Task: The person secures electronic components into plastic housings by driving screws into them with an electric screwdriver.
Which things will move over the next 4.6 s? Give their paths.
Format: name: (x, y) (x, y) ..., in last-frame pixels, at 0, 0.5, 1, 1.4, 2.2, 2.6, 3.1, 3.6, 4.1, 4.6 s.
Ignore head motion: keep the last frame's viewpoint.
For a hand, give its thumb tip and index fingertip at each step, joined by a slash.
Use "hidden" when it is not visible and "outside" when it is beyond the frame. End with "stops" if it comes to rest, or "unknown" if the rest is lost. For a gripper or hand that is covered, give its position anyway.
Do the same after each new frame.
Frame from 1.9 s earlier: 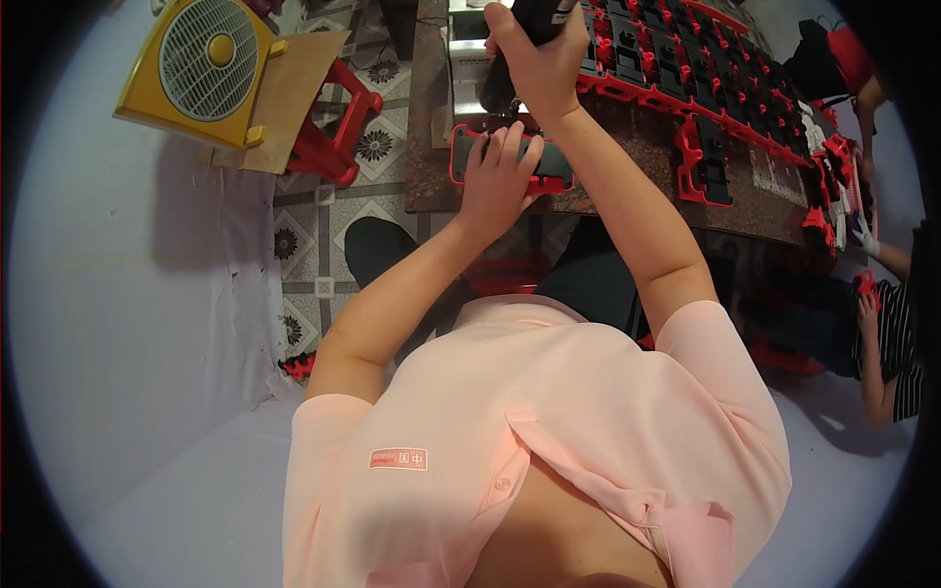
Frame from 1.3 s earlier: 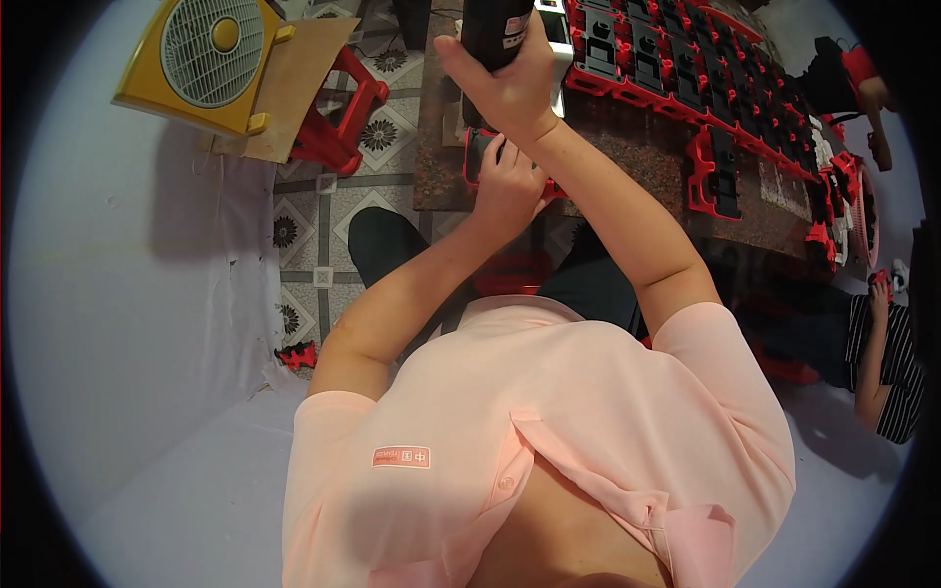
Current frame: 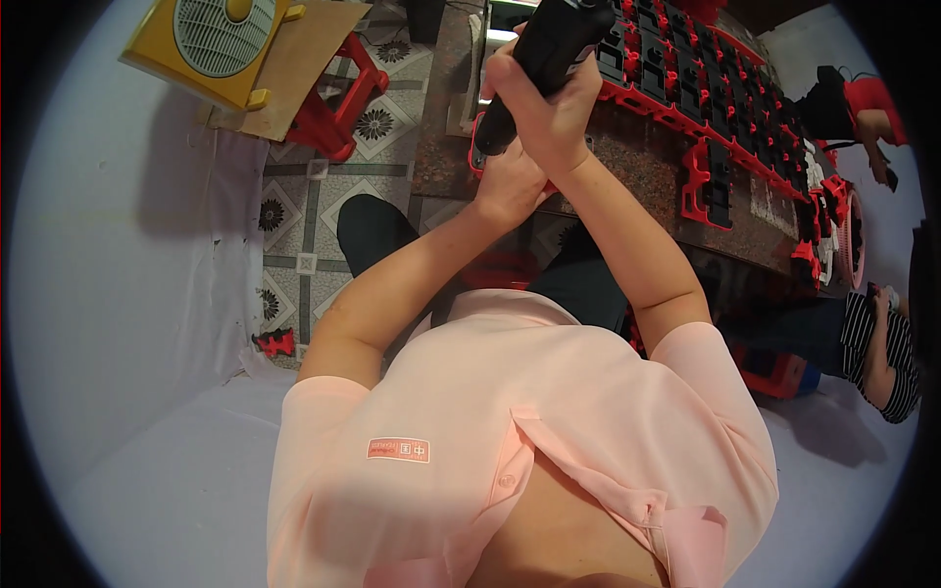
black electric screwdriver: (541, 66) (497, 61) (566, 32) (614, 55) (596, 56) (570, 49) (560, 45) (651, 107) (613, 99) (750, 177)
red and black plastic housing: (522, 154) (528, 159) (523, 157) (491, 155) (494, 155) (492, 154) (488, 161) (488, 157) (486, 162) (562, 183)
left hand: (564, 176)/(563, 140) (558, 175)/(561, 135) (535, 188)/(551, 138) (513, 184)/(518, 132) (513, 181)/(524, 132) (512, 181)/(523, 131) (509, 189)/(514, 139) (512, 180)/(513, 132) (507, 184)/(509, 136) (560, 216)/(586, 164)
right hand: (483, 58)/(516, 31) (433, 88)/(471, 44) (526, 10)/(551, 5) (583, 14)/(609, 18) (544, 38)/(582, 19) (527, 39)/(552, 16) (532, 2)/outside (587, 91)/(620, 89) (551, 94)/(582, 77) (736, 148)/(748, 134)

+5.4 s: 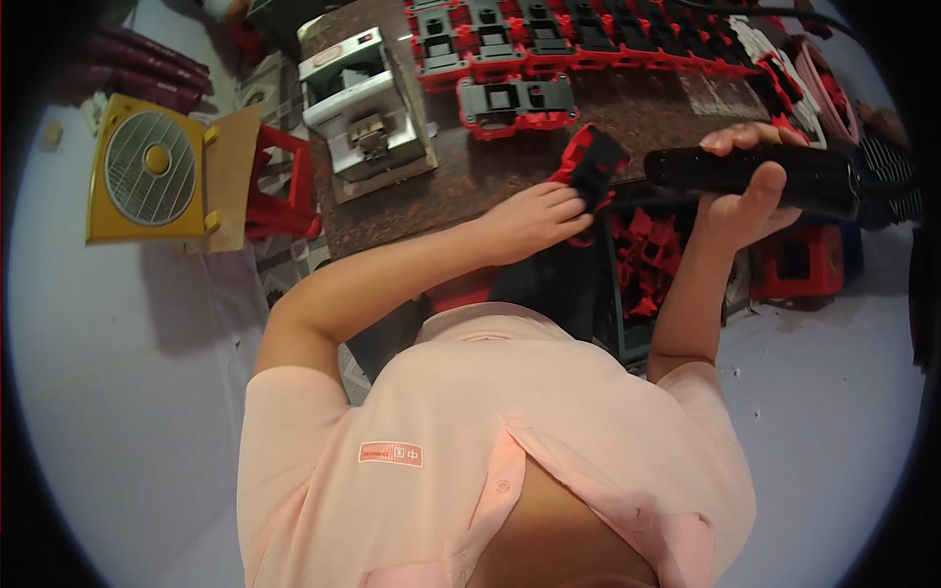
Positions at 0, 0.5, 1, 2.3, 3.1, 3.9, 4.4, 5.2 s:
black electric screwdriver: (757, 176) (367, 60) (345, 73) (263, 137) (323, 89) (287, 164) (294, 138) (340, 94)
red and black plastic housing: (590, 171) (371, 204) (342, 203) (323, 225) (327, 229) (295, 247) (321, 226) (323, 234)
left hand: (559, 231)/(585, 218) (346, 221)/(355, 202) (401, 204)/(416, 169) (439, 202)/(436, 180) (436, 205)/(433, 174) (435, 184)/(421, 161) (436, 200)/(432, 173) (408, 223)/(401, 187)
right hand: (771, 166)/(778, 118) (304, 94)/(339, 46) (297, 111)/(326, 66) (224, 149)/(238, 119) (281, 83)/(302, 71) (259, 196)/(260, 168) (251, 149)/(270, 127) (300, 77)/(323, 65)

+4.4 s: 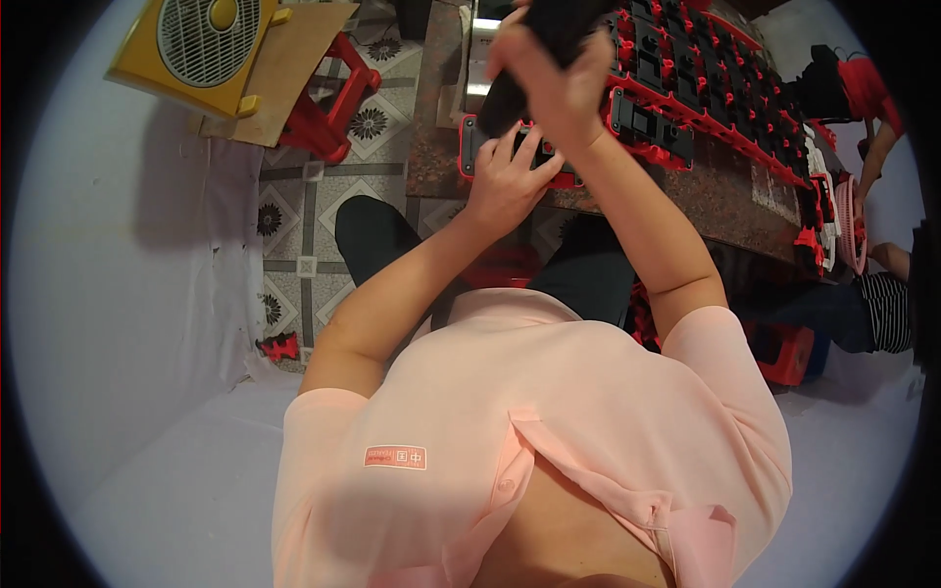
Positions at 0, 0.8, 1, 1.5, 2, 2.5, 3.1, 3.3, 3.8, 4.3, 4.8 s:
black electric screwdriver: (538, 51) (621, 54) (622, 60) (601, 54) (595, 36) (588, 42) (559, 35) (638, 81) (633, 104) (700, 151) (793, 322)
red and black plastic housing: (519, 153) (483, 157) (484, 157) (482, 159) (488, 156) (483, 156) (485, 157) (485, 157) (483, 157) (491, 162) (609, 155)
left hand: (544, 176)/(560, 151) (504, 185)/(526, 149) (505, 184)/(526, 148) (503, 184)/(523, 152) (508, 185)/(529, 152) (507, 184)/(525, 149) (508, 185)/(527, 150) (507, 184)/(528, 148) (506, 180)/(526, 149) (502, 180)/(529, 144) (612, 164)/(634, 126)
right hand: (480, 27)/(509, 21) (606, 12)/(618, 18) (596, 22)/(616, 28) (557, 24)/(588, 19) (561, 17)/(583, 7) outside/(585, 9) outside (634, 34)/(627, 55) (569, 96)/(605, 78) (672, 130)/(693, 109) (800, 304)/(807, 298)

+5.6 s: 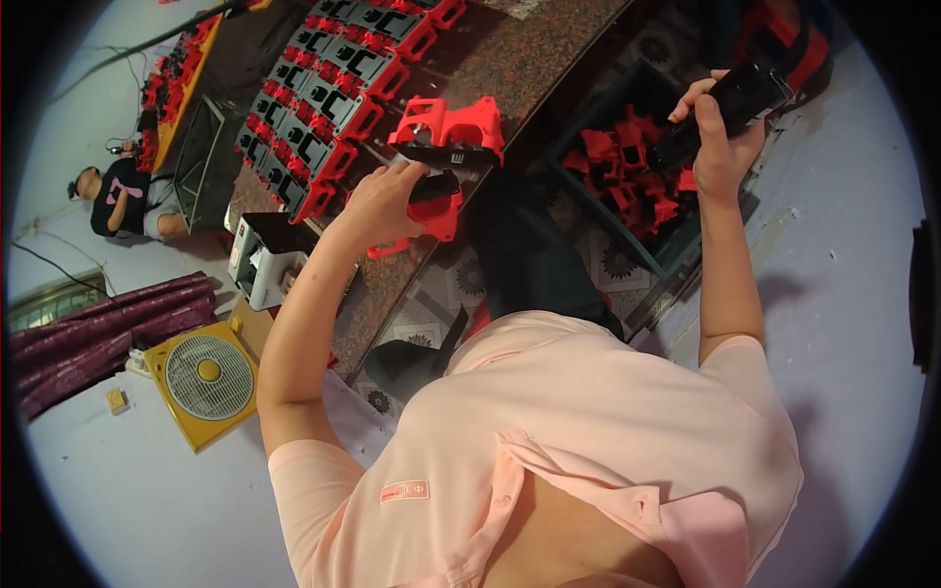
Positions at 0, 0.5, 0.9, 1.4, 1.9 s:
black electric screwdriver: (723, 112) (690, 115) (773, 139) (572, 82) (245, 236)
red and black plastic housing: (447, 132) (460, 118) hidden hidden hidden
red and black plastic housing: (418, 210) (470, 199) hidden hidden hidden
red and black plastic housing: (282, 185) (282, 185) (282, 185) (311, 205) (335, 305)
left hand: (416, 227)/(424, 168) (488, 203)/(484, 139) (537, 126)/(533, 76) (357, 202)/(344, 193) (355, 342)/(349, 313)
right hand: (700, 91)/(710, 68) (648, 108)/(666, 87) (765, 106)/(779, 88) (534, 72)/(546, 36) (228, 272)/(218, 224)

